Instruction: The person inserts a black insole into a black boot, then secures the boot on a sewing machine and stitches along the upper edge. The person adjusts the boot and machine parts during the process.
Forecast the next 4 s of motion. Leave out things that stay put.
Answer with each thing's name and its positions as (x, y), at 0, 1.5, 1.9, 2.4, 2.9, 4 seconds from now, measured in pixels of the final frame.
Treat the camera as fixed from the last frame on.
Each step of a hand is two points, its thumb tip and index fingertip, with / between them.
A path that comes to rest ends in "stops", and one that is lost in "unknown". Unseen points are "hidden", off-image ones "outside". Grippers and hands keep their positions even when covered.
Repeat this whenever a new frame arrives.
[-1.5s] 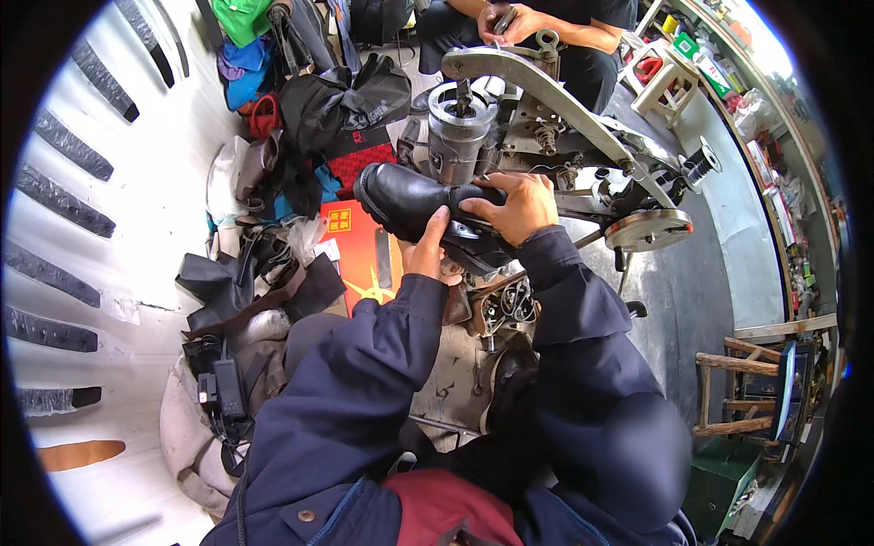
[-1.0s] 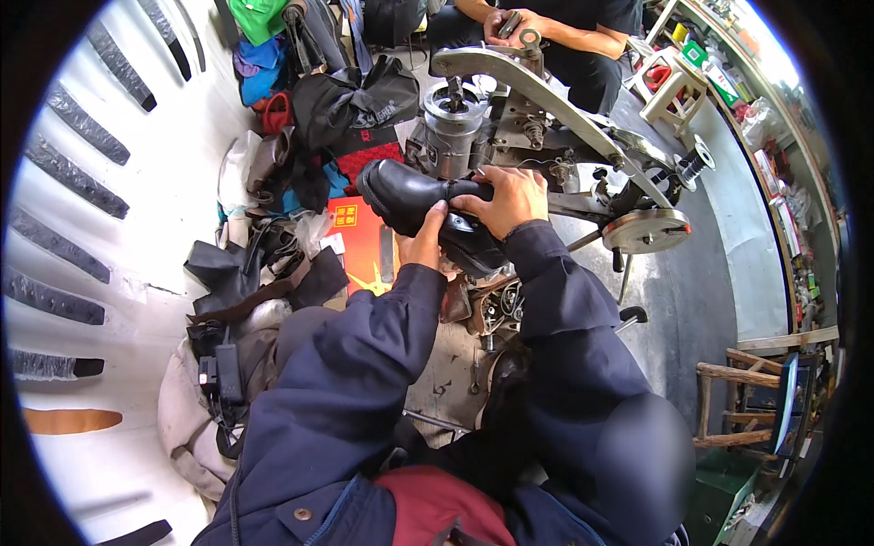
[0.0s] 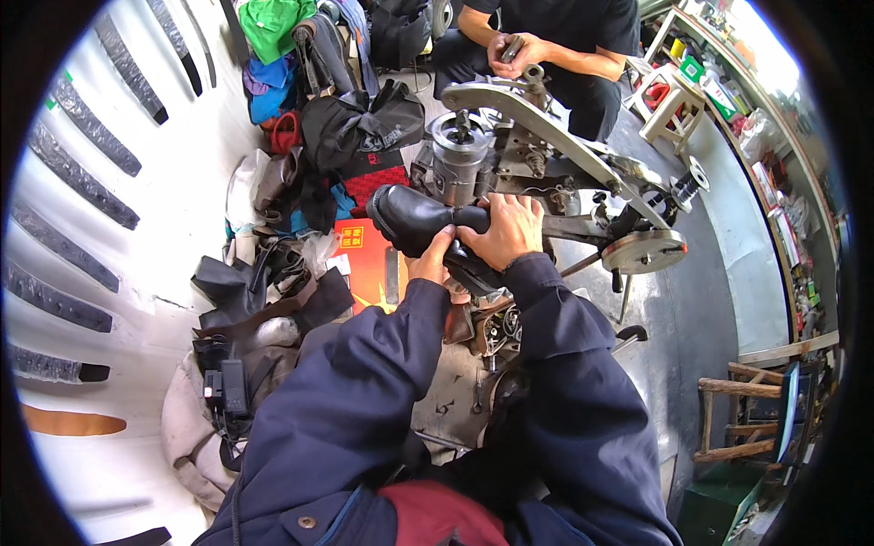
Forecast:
right hand: (464, 230)/(486, 205) (490, 211)/(496, 199) (486, 210)/(491, 203) (511, 221)/(514, 207) (604, 275)/(610, 280) (607, 270)/(609, 267)

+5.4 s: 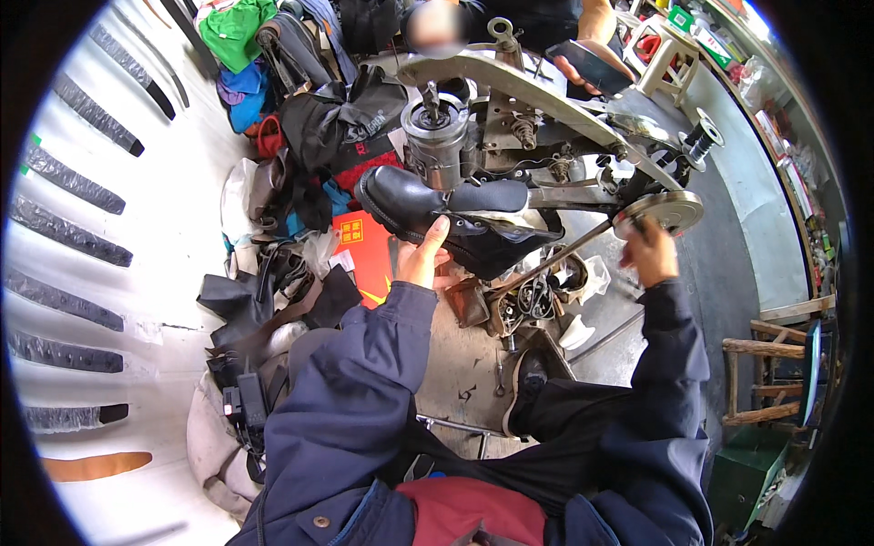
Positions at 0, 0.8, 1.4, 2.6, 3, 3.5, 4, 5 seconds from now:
left hand: (443, 221)/(434, 234) (442, 218)/(426, 221) (439, 216)/(429, 224) (440, 209)/(438, 211) (446, 214)/(435, 214) (448, 215)/(411, 223) (448, 216)/(425, 222) (441, 215)/(442, 220)
right hand: (632, 230)/(631, 230) (689, 215)/(685, 223) (689, 217)/(686, 225) (621, 244)/(632, 241) (547, 226)/(550, 202) (488, 195)/(492, 177) (483, 191)/(488, 182) (639, 239)/(649, 246)

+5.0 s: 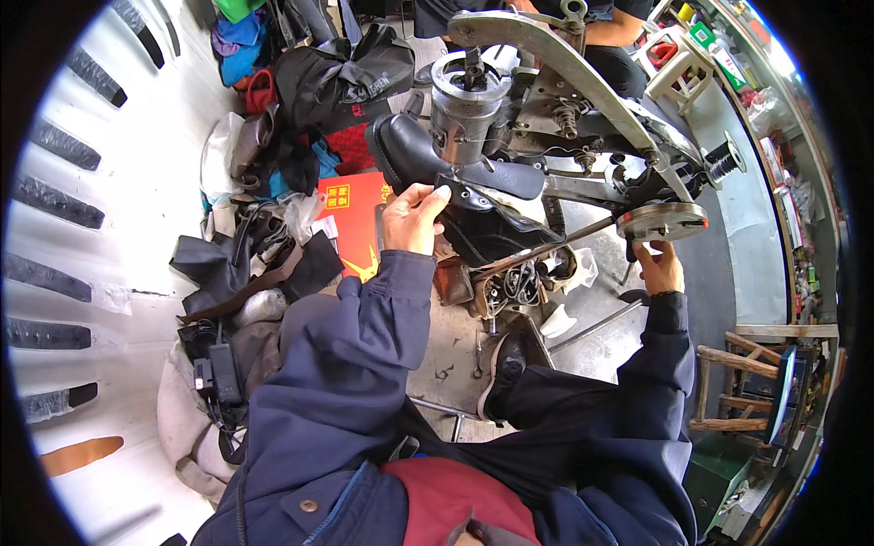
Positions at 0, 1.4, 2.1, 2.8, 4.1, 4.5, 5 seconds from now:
black leather boot: (459, 190) (460, 187) (460, 187) (458, 185) (448, 180) stops
right hand: (637, 239)/(644, 247) (641, 241)/(643, 238) (638, 242)/(644, 240) (516, 210)/(523, 174) (483, 167)/(491, 147) (481, 163)/(482, 155) (520, 190)/(521, 178)

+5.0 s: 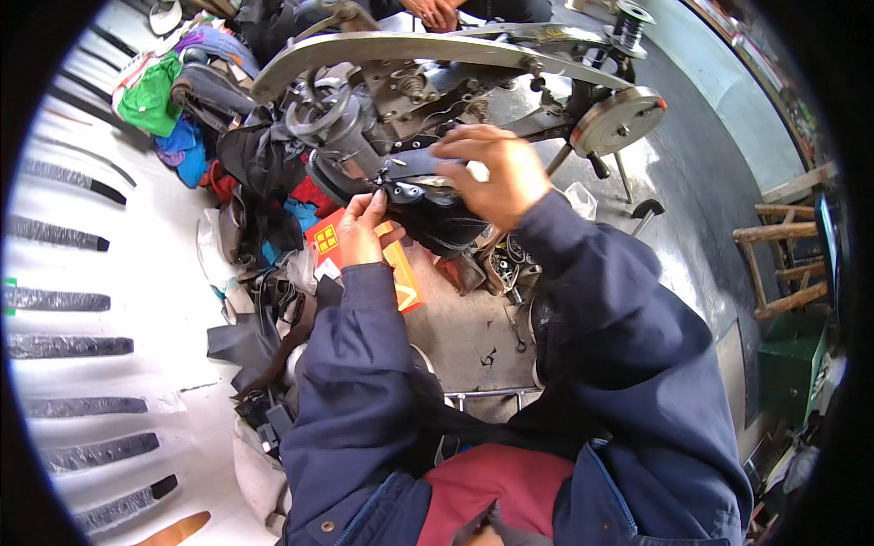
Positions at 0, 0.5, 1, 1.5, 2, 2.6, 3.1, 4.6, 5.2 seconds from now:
left hand: (377, 193)/(382, 196) (383, 192)/(388, 194) (388, 193)/(393, 197) (389, 195)/(392, 199) (390, 197)/(392, 200) (391, 203)/(394, 206) (389, 207)/(391, 208) (401, 200)/(391, 185) (398, 193)/(343, 146)
right hand: (447, 167)/(445, 155) (590, 163)/(601, 159) (651, 109)/(653, 118) (595, 155)/(597, 155) (597, 167)/(599, 165) (595, 168)/(597, 159) (630, 147)/(632, 142) (598, 165)/(600, 160) (597, 164)/(601, 163)

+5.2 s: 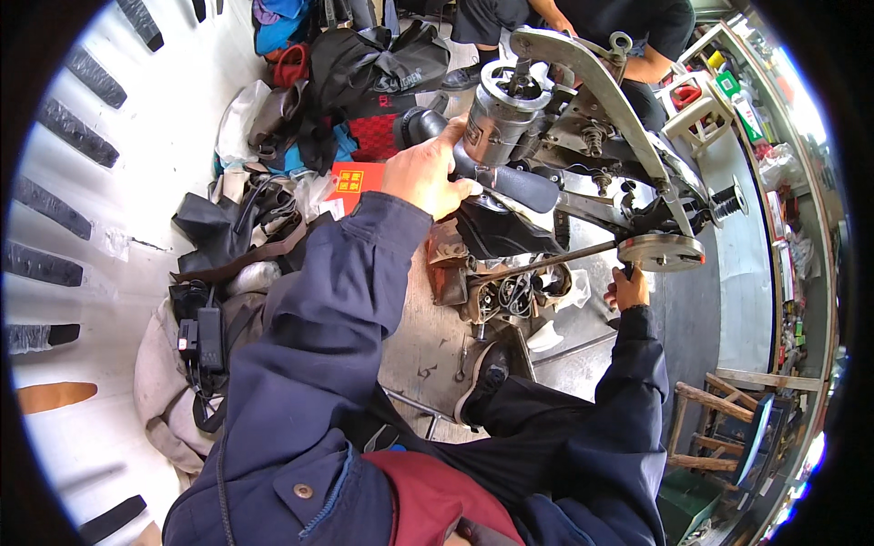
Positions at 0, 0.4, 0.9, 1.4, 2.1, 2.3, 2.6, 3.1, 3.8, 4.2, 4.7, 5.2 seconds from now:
left hand: (472, 189)/(456, 119) (470, 187)/(465, 118) (471, 185)/(441, 140) (467, 184)/(476, 203) (465, 184)/(479, 197) (467, 184)/(479, 196) (465, 183)/(477, 193) (462, 180)/(474, 187) (462, 183)/(470, 197) (457, 181)/(457, 198) (467, 183)/(462, 195) (473, 190)/(436, 162)
right hand: (615, 268)/(618, 269) (617, 268)/(619, 270) (615, 267)/(617, 271) (615, 267)/(617, 270) (681, 269)/(681, 277) (654, 272)/(653, 273) (637, 252)/(636, 257) (623, 273)/(627, 268) (605, 269)/(613, 274) (583, 236)/(569, 250) (516, 201)/(510, 220) (516, 214)/(510, 231)

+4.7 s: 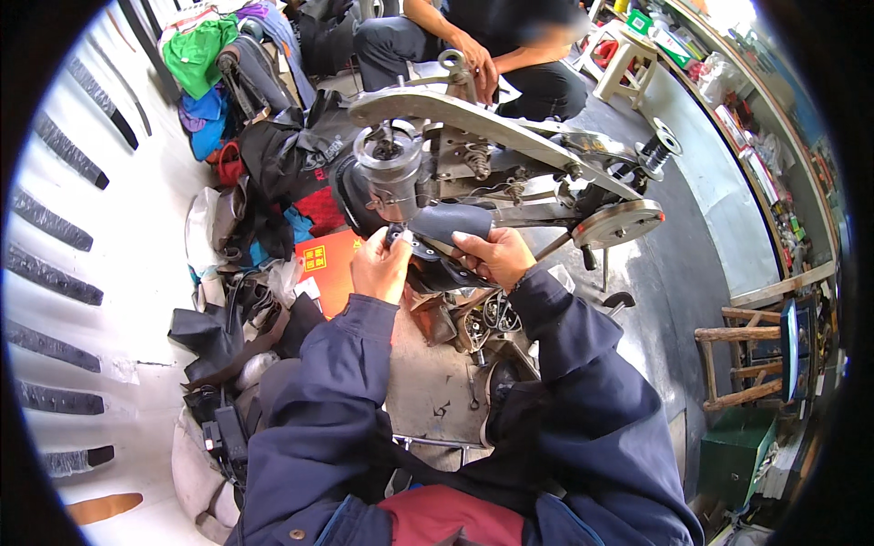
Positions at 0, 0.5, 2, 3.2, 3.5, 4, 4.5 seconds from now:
black leather boot: (408, 233) (413, 234) (412, 228) (428, 239) stops
left hand: (406, 234)/(406, 245) (412, 239)/(373, 223) (424, 237)/(369, 209) (416, 236)/(361, 200) stops
right hand: (454, 234)/(457, 253) (459, 246)/(460, 263) (422, 268)/(443, 205) (576, 253)/(580, 257) (618, 229)/(618, 228) (581, 259)/(585, 258) (612, 254)/(614, 254)

